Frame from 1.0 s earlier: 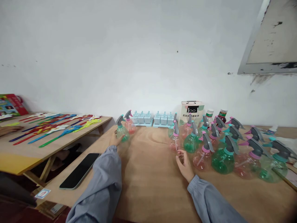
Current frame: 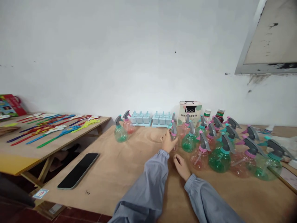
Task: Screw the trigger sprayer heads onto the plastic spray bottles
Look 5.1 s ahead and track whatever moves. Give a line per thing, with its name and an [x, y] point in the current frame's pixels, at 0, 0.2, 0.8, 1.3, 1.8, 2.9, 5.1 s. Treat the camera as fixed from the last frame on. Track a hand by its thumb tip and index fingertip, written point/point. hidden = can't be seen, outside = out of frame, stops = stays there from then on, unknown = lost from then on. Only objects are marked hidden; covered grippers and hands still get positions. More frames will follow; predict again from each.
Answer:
pink spray bottle: [173, 138] [167, 143] [150, 151] [153, 158] [158, 162] [158, 162] [110, 139]
green spray bottle: [171, 126] [171, 126] [170, 129] [174, 157] [176, 160] stops
left hand: [178, 138]/[173, 131] [168, 138]/[166, 134] [153, 143]/[152, 134] [151, 144]/[155, 141] [156, 145]/[157, 144] [159, 147]/[160, 144] [115, 140]/[101, 137]
right hand: [174, 157]/[175, 163] [176, 151]/[175, 153] [166, 131]/[176, 129] [174, 163]/[183, 153] [173, 166]/[182, 154] stops

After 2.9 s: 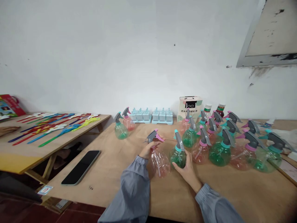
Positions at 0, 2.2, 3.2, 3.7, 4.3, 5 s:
pink spray bottle: [159, 158] [110, 136] stops
green spray bottle: [179, 155] [178, 154] [173, 160] [166, 162] [166, 169] [165, 170]
pink spray bottle: [201, 150] [201, 150] [202, 150] [186, 153] stops
left hand: [159, 143]/[161, 140] [116, 138]/[101, 135] [183, 165]/[172, 136] [164, 143]/[166, 137] [167, 146]/[168, 143] [164, 145]/[166, 146]
right hand: [174, 160]/[182, 149] [174, 161]/[182, 149] [198, 149]/[212, 143] [181, 157]/[186, 147] stops

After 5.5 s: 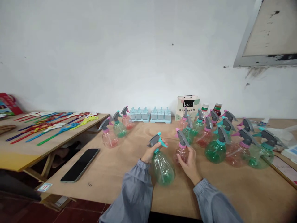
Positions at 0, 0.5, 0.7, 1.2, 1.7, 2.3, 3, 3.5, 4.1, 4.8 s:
green spray bottle: [162, 165] [114, 153] [102, 155] [98, 149] stops
pink spray bottle: [183, 151] [182, 150] [182, 151] [182, 151] [177, 150] [164, 153] [165, 162] [167, 160] [169, 157] [151, 147]
green spray bottle: [188, 132] [188, 132] [188, 132] [188, 132] [188, 132] [187, 134] [188, 140] [187, 145] stops
left hand: [160, 142]/[163, 143] [115, 138]/[111, 138] [107, 140]/[102, 141] [98, 138]/[91, 140] [135, 142]/[121, 133] [167, 141]/[162, 129] [168, 142]/[166, 141] [167, 140]/[165, 138] [166, 140]/[164, 139] [156, 135]/[153, 129]
right hand: [179, 154]/[184, 145] [179, 154]/[184, 145] [179, 154]/[184, 145] [179, 154]/[184, 145] [174, 157]/[179, 145] [181, 139]/[193, 131] [183, 145]/[194, 137] [182, 151]/[193, 141] stops

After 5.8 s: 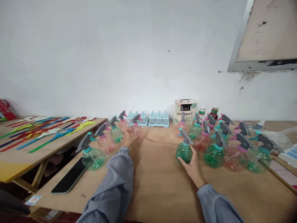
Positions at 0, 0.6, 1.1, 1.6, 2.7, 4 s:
green spray bottle: [184, 151] [182, 151] [175, 152] [161, 154] [159, 163] [159, 167]
pink spray bottle: [181, 127] [181, 127] [181, 127] [181, 127] [183, 156] [183, 156]
right hand: [180, 156]/[190, 145] [177, 158]/[188, 147] [174, 159]/[180, 148] [176, 140]/[180, 133] [179, 160]/[186, 150] [179, 161]/[186, 151]

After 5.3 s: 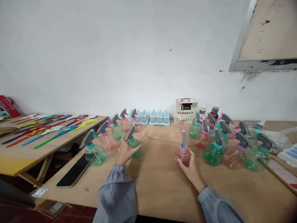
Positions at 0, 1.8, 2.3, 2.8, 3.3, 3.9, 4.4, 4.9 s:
green spray bottle: [133, 144] [129, 131] stops
pink spray bottle: [183, 154] [181, 155] [168, 157] [163, 156] [167, 159] [169, 164] [170, 166] [173, 168]
green spray bottle: [214, 151] [214, 151] [214, 151] [205, 152] [182, 146] stops
left hand: [139, 145]/[129, 136] [139, 138]/[132, 131] [174, 145]/[168, 134] [163, 140]/[160, 133] [159, 138]/[164, 138] [161, 144]/[162, 143] [164, 148]/[165, 144] [164, 149]/[165, 146]
right hand: [179, 159]/[186, 149] [178, 160]/[187, 148] [196, 163]/[201, 150] [199, 154]/[211, 147] [177, 148]/[184, 139] stops

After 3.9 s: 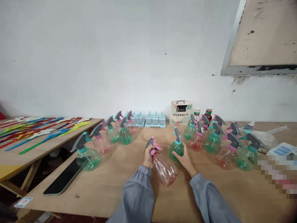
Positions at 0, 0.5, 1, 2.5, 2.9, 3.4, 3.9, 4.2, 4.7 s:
pink spray bottle: [163, 165] [164, 168] [167, 169] [114, 151] [113, 145] [114, 144] stops
green spray bottle: [177, 149] [176, 148] [177, 149] [177, 149] [177, 148] [177, 149] [175, 150] [168, 152] [163, 154]
left hand: [156, 146]/[157, 144] [159, 149]/[160, 146] [159, 151]/[160, 148] [121, 147]/[108, 146] [120, 144]/[110, 143] [122, 139]/[119, 138] unknown
right hand: [173, 151]/[179, 142] [173, 151]/[179, 142] [173, 151]/[179, 141] [174, 151]/[179, 142] [174, 151]/[179, 142] [173, 152]/[180, 142] [171, 156]/[177, 142] [166, 162]/[169, 145] [228, 148]/[251, 147]

